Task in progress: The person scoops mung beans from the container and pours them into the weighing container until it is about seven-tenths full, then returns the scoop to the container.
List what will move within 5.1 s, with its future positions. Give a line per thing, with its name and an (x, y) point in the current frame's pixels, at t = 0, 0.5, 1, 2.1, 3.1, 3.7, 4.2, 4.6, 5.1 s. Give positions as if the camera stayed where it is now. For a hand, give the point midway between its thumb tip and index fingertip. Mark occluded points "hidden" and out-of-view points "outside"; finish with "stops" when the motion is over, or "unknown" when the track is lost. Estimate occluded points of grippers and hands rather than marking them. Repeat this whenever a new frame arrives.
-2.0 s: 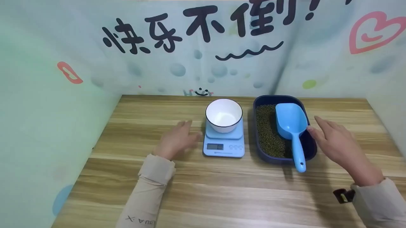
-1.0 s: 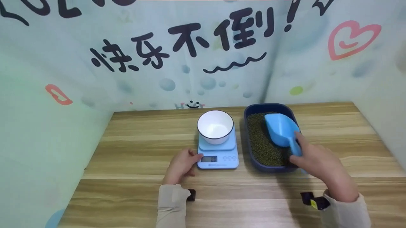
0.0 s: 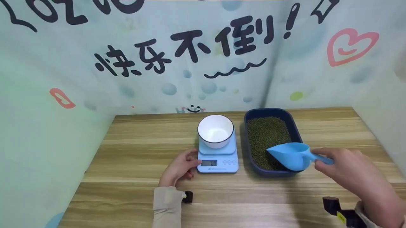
light blue plastic scoop: (296, 156) (284, 147) (275, 142) (269, 134) (269, 135) (277, 131) (280, 127) (268, 123) (235, 119)
right hand: (314, 151) (298, 140) (284, 133) (278, 140) (282, 147) (292, 145) (299, 142) (286, 136) (255, 128)

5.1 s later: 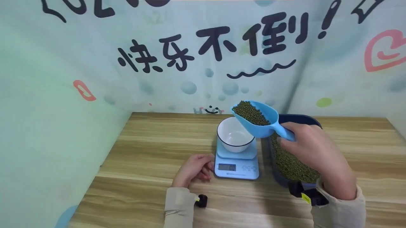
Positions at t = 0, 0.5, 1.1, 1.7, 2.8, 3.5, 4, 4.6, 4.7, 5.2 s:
right hand: (283, 133) (276, 132) (275, 133) (277, 134) (276, 132) (277, 132) (276, 133) (276, 130) stops

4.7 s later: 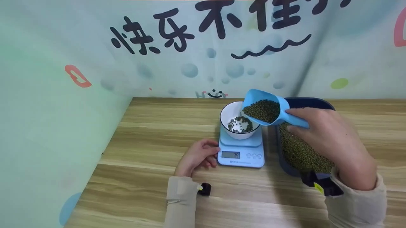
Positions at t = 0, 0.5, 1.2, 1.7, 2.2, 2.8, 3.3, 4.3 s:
light blue plastic scoop: (269, 110) (267, 110) (265, 108) (264, 106) (261, 106) (257, 108) (256, 103) (256, 104)
right hand: (284, 117) (282, 117) (279, 115) (278, 113) (274, 114) stops

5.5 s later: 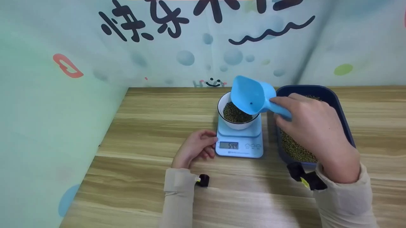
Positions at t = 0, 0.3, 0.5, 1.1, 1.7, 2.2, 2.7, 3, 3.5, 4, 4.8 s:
light blue plastic scoop: (256, 97) (255, 98) (254, 97) (259, 95) (294, 99) (316, 118) (315, 133) (315, 142) (306, 130) (303, 120) (303, 118)
right hand: (274, 104) (274, 106) (272, 105) (279, 102) (321, 107) (342, 121) (342, 131) (337, 138) (317, 126) (312, 117) (313, 115)

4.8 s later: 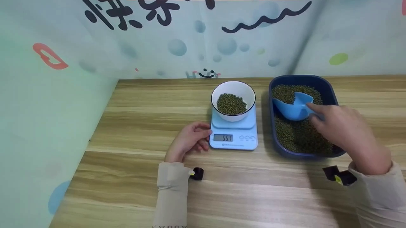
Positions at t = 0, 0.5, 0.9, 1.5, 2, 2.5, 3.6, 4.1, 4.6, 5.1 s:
light blue plastic scoop: (298, 108) (298, 107) (298, 107) (297, 104) (297, 102) (298, 107) (307, 100) (299, 95) (288, 93) (276, 91)
right hand: (308, 105) (314, 120) (313, 127) (307, 128) (304, 123) (313, 120) (329, 113) (319, 109) (310, 110) (289, 107)

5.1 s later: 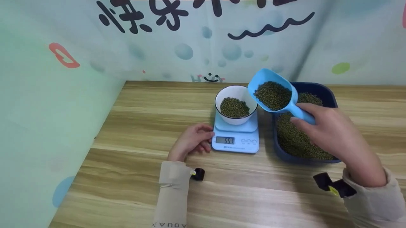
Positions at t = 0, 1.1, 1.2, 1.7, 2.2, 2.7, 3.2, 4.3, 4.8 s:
light blue plastic scoop: (278, 96) (266, 90) (265, 90) (261, 89) (261, 88) (260, 87) stops
right hand: (290, 112) (280, 100) (279, 101) (273, 100) (273, 100) (273, 99) (272, 100) stops

